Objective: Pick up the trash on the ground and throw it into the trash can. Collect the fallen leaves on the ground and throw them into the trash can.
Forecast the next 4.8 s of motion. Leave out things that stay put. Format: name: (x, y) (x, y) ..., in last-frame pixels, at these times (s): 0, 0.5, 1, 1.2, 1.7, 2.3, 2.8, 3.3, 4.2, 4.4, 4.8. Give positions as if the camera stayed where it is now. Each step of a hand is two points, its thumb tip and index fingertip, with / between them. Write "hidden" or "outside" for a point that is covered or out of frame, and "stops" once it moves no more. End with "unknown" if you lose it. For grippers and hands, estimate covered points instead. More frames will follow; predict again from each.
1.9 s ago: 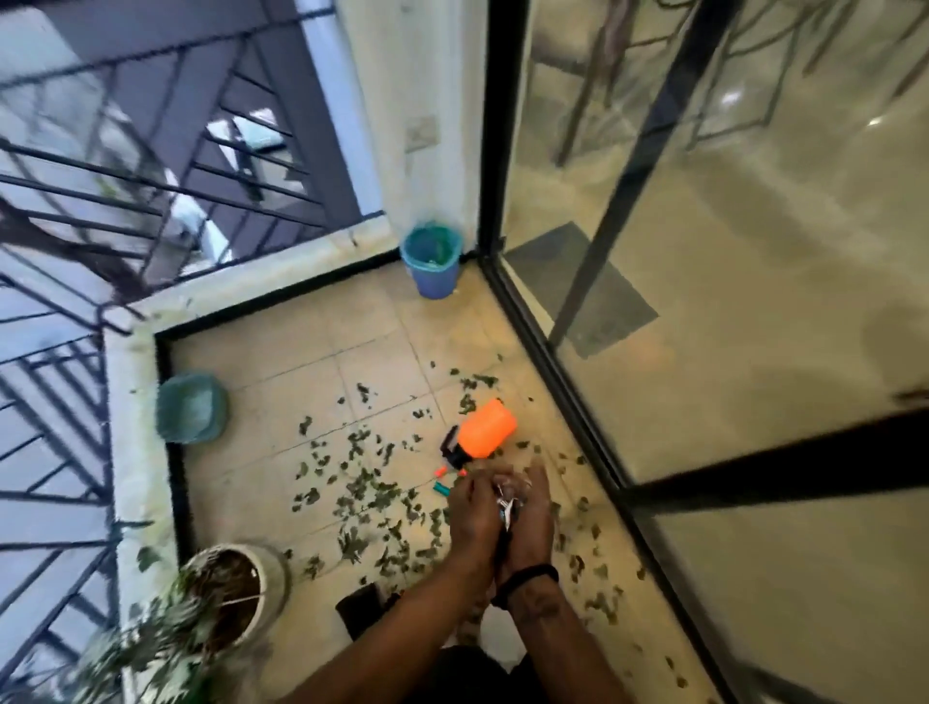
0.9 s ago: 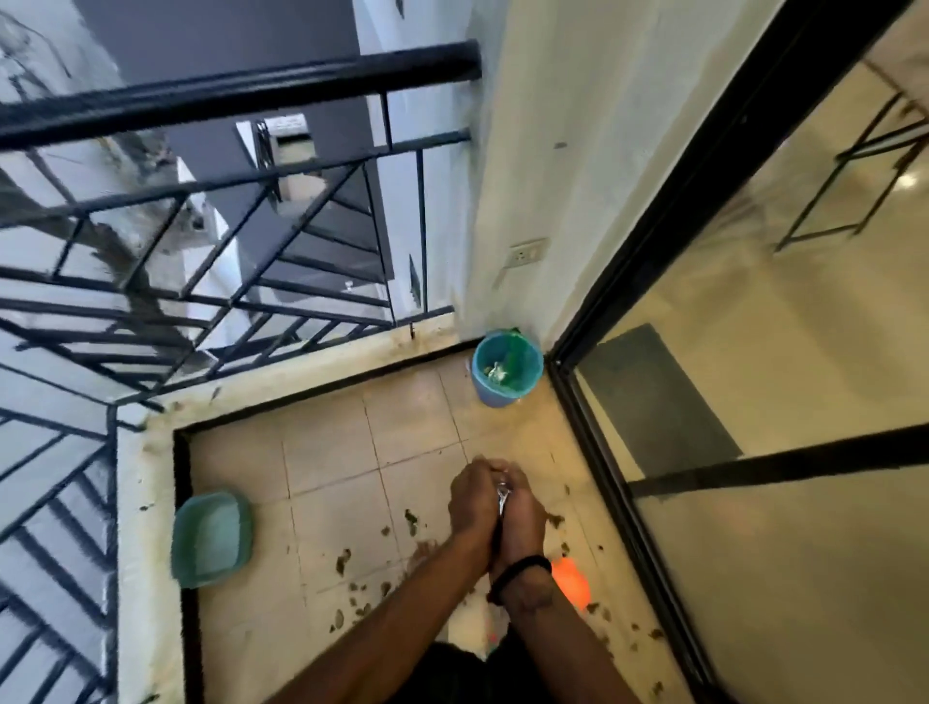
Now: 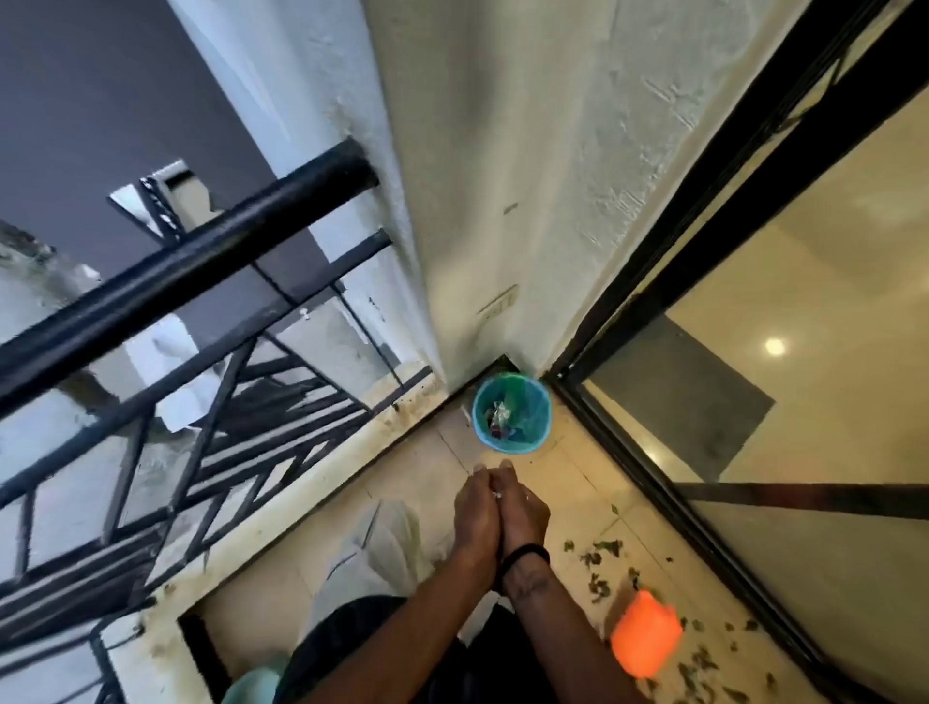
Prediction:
crumpled foil and plastic wrappers: (496, 494) (516, 448) (506, 422) (506, 422) (506, 422) (506, 422) hidden hidden hidden hidden hidden
handful of green leaves: (467, 606) (467, 606) (467, 606) (467, 606) (467, 606) (467, 606) (467, 606) (471, 611) (476, 620) (476, 639) (483, 655)
left hand: (482, 467)/(510, 486) (515, 409)/(520, 419) (496, 391)/(502, 403) (488, 390)/(489, 403) (480, 411)/(476, 435) (497, 558)/(478, 570) (451, 648)/(447, 653) (482, 601)/(470, 597) (489, 625)/(482, 625) (489, 654)/(475, 646) (490, 666)/(482, 668)
right hand: (496, 466)/(480, 487) (536, 414)/(518, 412) (554, 422)/(529, 413) (555, 432)/(528, 428) (530, 493)/(498, 482) (452, 635)/(444, 625) (432, 680)/(432, 678) (465, 605)/(465, 624) (469, 624)/(473, 619) (472, 639)/(479, 635) (452, 673)/(458, 680)

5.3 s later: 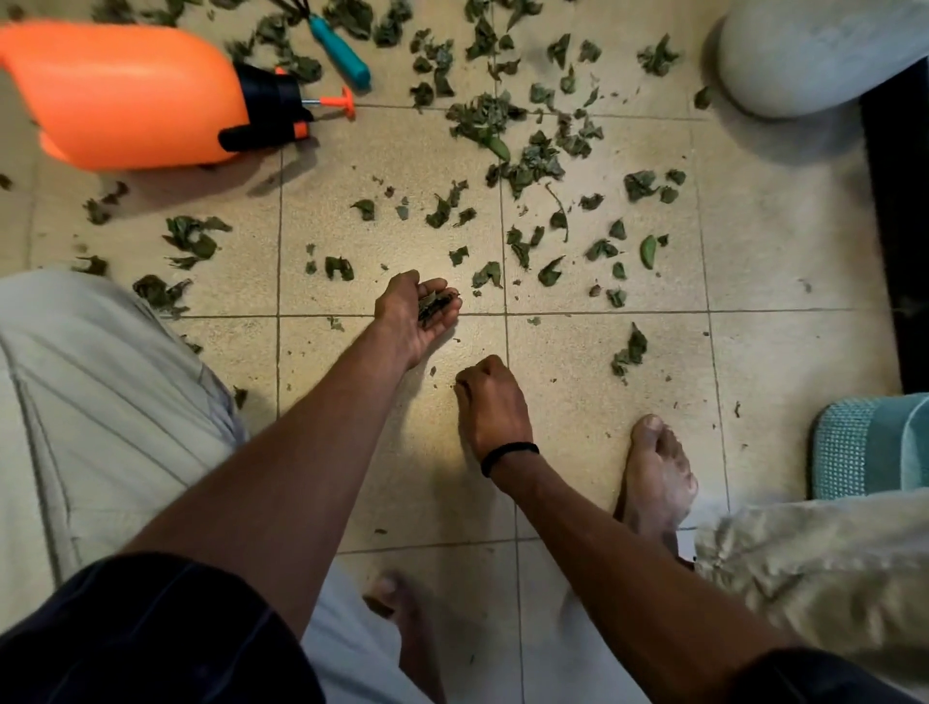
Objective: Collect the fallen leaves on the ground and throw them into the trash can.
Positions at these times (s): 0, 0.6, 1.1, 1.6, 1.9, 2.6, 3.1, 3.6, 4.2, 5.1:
handful of green leaves: (434, 305) (493, 306) (523, 321) (524, 328) (517, 327) (417, 317) (455, 310) (477, 303) (437, 307) (454, 310)
left hand: (417, 281)/(446, 288) (484, 285)/(517, 291) (515, 301)/(544, 311) (514, 309)/(542, 319) (510, 306)/(535, 314) (408, 299)/(428, 301) (442, 289)/(465, 294) (463, 288)/(495, 288) (419, 291)/(449, 287) (441, 289)/(472, 294)
right hand: (463, 386)/(465, 388) (519, 305)/(510, 291) (604, 383)/(642, 326) (608, 370)/(603, 360) (533, 320)/(540, 302) (468, 295)/(479, 281) (513, 293)/(512, 289) (548, 272)/(572, 252) (508, 289)/(511, 276) (474, 300)/(467, 289)

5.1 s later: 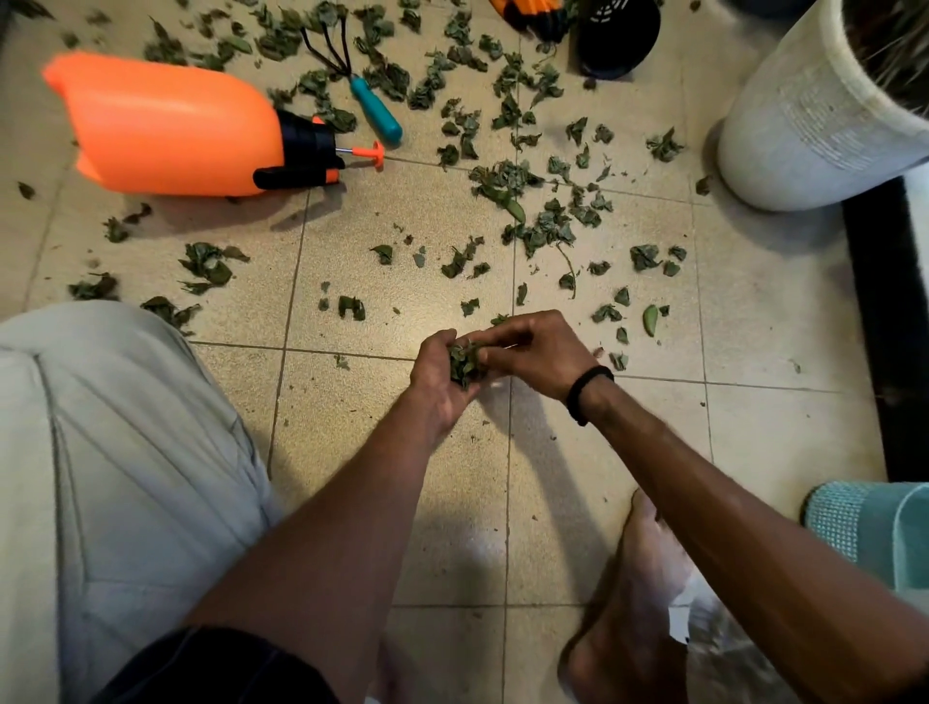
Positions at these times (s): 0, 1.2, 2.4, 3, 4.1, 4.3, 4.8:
handful of green leaves: (464, 361) (458, 359) (499, 341) (485, 348) (524, 352) (544, 348) (553, 342)
left hand: (452, 339)/(482, 347) (441, 339)/(473, 337) (491, 324)/(521, 319) (479, 331)/(506, 325) (517, 334)/(540, 321) (538, 327)/(563, 315) (546, 318)/(573, 308)
right hand: (486, 354)/(480, 342) (560, 358)/(549, 357) (601, 332)/(616, 319) (588, 368)/(586, 370) (585, 272)/(580, 274) (670, 254)/(666, 252) (661, 311)/(683, 314)

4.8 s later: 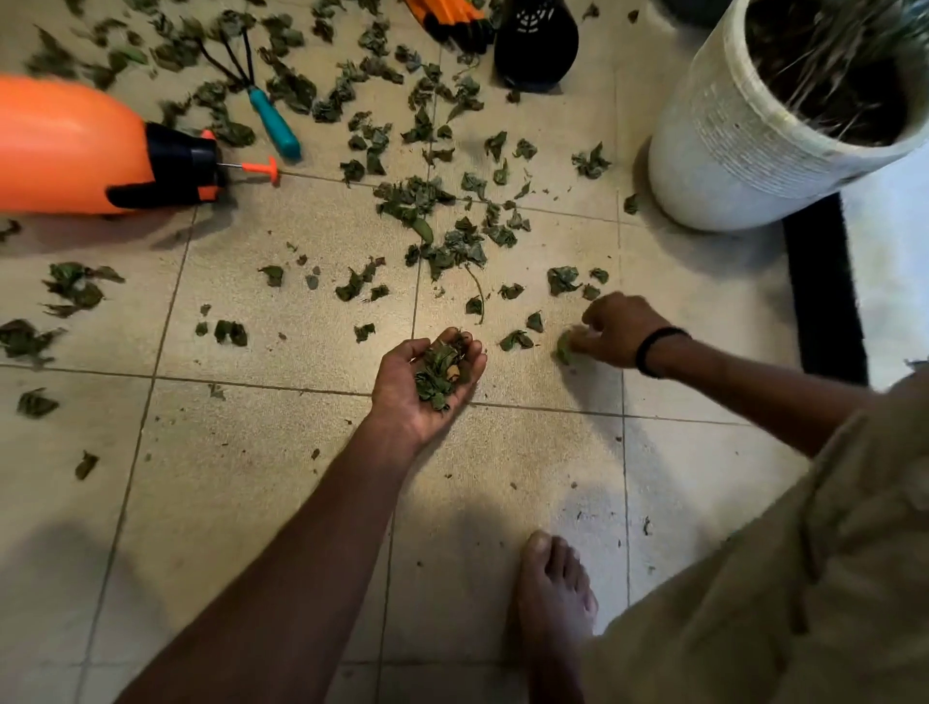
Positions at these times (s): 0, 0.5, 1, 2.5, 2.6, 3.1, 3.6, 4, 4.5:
handful of green leaves: (438, 373) (462, 350) (485, 355) (455, 338) (457, 334) (459, 326) (437, 333) (411, 342) (409, 348)
left hand: (433, 346)/(460, 337) (456, 325)/(487, 318) (478, 332)/(505, 324) (445, 309)/(472, 300) (444, 308)/(473, 298) (460, 305)/(486, 298) (426, 307)/(459, 295) (406, 315)/(431, 300) (403, 319)/(429, 307)
right hand: (567, 339)/(593, 342) (557, 345)/(560, 341) (558, 322)/(563, 301) (554, 275)/(555, 266) (541, 270)/(544, 260) (457, 321)/(464, 310) (513, 286)/(521, 259) (518, 297)/(513, 298) (497, 333)/(530, 334)

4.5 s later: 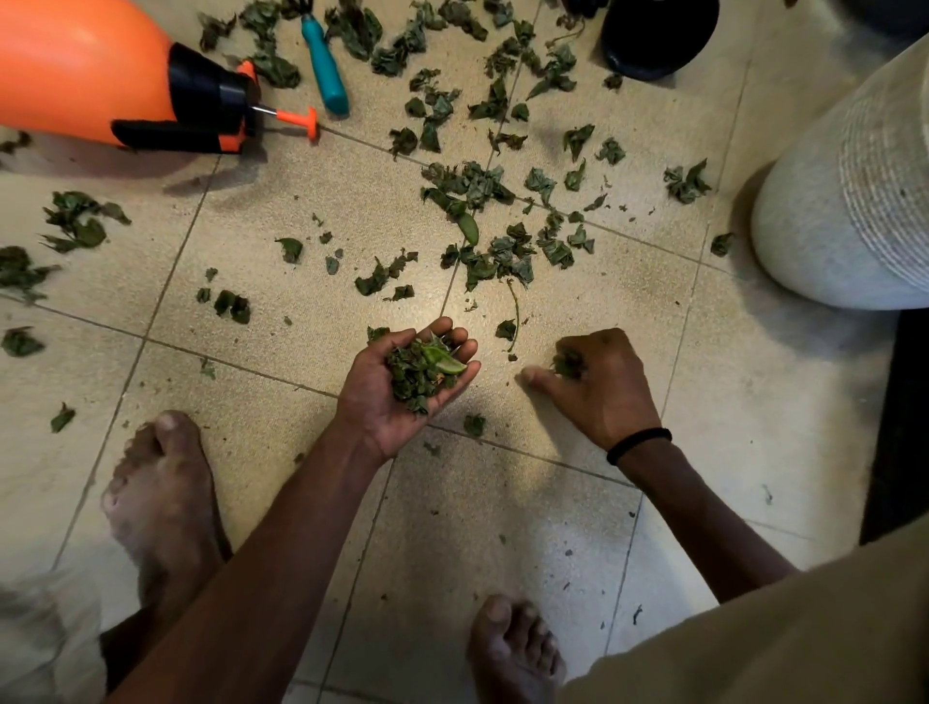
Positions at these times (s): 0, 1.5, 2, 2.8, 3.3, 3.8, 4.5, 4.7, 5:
handful of green leaves: (421, 370) (409, 355) (386, 363) (376, 359) (362, 354) (325, 349) (276, 356) (281, 360) (281, 367)
left hand: (421, 335)/(453, 328) (404, 318)/(438, 314) (378, 326)/(409, 317) (364, 323)/(395, 313) (344, 320)/(376, 307) (304, 314)/(335, 298) (252, 325)/(276, 304) (253, 329)/(276, 308) (251, 336)/(273, 315)
right hand: (524, 372)/(561, 380) (496, 383)/(511, 309) (516, 346)/(506, 346) (518, 289)/(509, 294) (494, 352)/(492, 337) (491, 395)/(480, 405) (402, 321)/(395, 325) (355, 337)/(369, 317) (379, 308)/(375, 305)

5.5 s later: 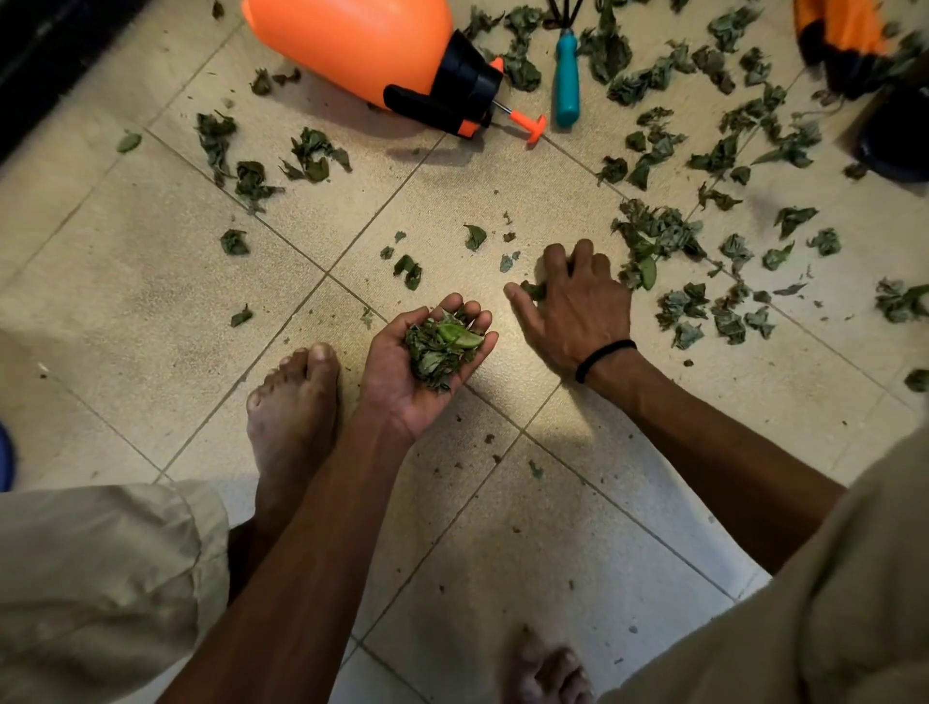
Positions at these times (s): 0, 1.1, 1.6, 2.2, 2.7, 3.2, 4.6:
handful of green leaves: (440, 348) (419, 40) outside outside outside outside hidden
left hand: (433, 312)/(464, 303) (372, 12)/outside outside outside outside outside (210, 182)/(212, 141)
right hand: (517, 282)/(557, 269) outside outside outside outside (105, 196)/(90, 205) (245, 95)/(256, 90)

